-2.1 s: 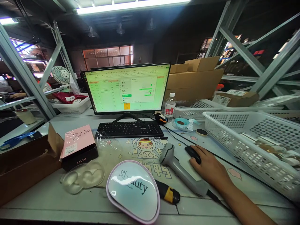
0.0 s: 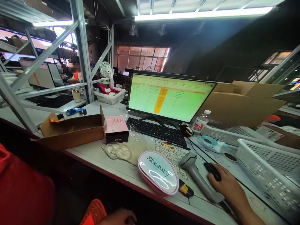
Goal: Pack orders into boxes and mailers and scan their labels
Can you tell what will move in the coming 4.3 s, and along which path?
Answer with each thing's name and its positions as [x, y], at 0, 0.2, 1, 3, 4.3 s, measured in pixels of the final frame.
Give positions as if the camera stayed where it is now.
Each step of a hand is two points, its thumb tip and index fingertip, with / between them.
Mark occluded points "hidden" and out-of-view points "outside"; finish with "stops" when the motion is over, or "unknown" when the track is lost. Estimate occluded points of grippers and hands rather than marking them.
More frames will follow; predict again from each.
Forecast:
clear silicone pads: [117, 151] [117, 151] [117, 151] [117, 150] [126, 159]
black computer mouse: [212, 171] [210, 168] [211, 169] [203, 176] [203, 176]
left hand: outside/[138, 224] outside unknown
right hand: [209, 170]/[209, 162] [208, 170]/[208, 162] [208, 171]/[208, 162] [152, 167]/[152, 158] [124, 150]/[126, 149]

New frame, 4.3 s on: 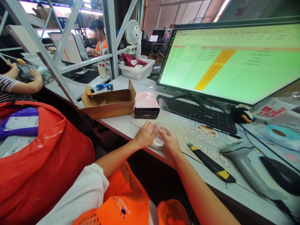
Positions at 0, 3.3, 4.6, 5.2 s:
clear silicone pads: [158, 137] [133, 128] [145, 132] [150, 126]
cardboard box with yellow tape: [109, 104] hidden [93, 94] [113, 109]
right hand: [158, 128]/[157, 128] [130, 120]/[129, 116] [143, 122]/[138, 125] [147, 119]/[145, 120]

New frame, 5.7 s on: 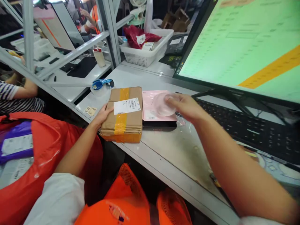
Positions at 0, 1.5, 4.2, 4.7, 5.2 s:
clear silicone pads: [164, 105] [148, 85] hidden hidden hidden
cardboard box with yellow tape: [123, 114] [121, 101] stops
left hand: [115, 107]/[113, 104] [144, 99]/[147, 100] [123, 129]/[128, 128] [123, 129]/[128, 129] [141, 117]/[145, 123]
right hand: [164, 99]/[163, 101] [156, 117]/[159, 118] unknown

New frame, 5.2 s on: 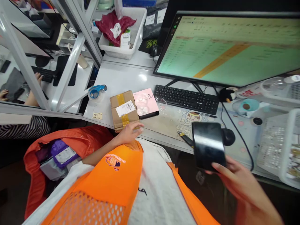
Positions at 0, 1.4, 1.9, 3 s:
black smartphone: [208, 146] [150, 125] stops
left hand: [144, 129]/[145, 127] [144, 120]/[148, 121] [142, 114]/[140, 122] [142, 119]/[145, 114]
right hand: [205, 161]/[206, 153] [156, 133]/[152, 124] [151, 140]/[150, 124] [151, 142]/[150, 124]

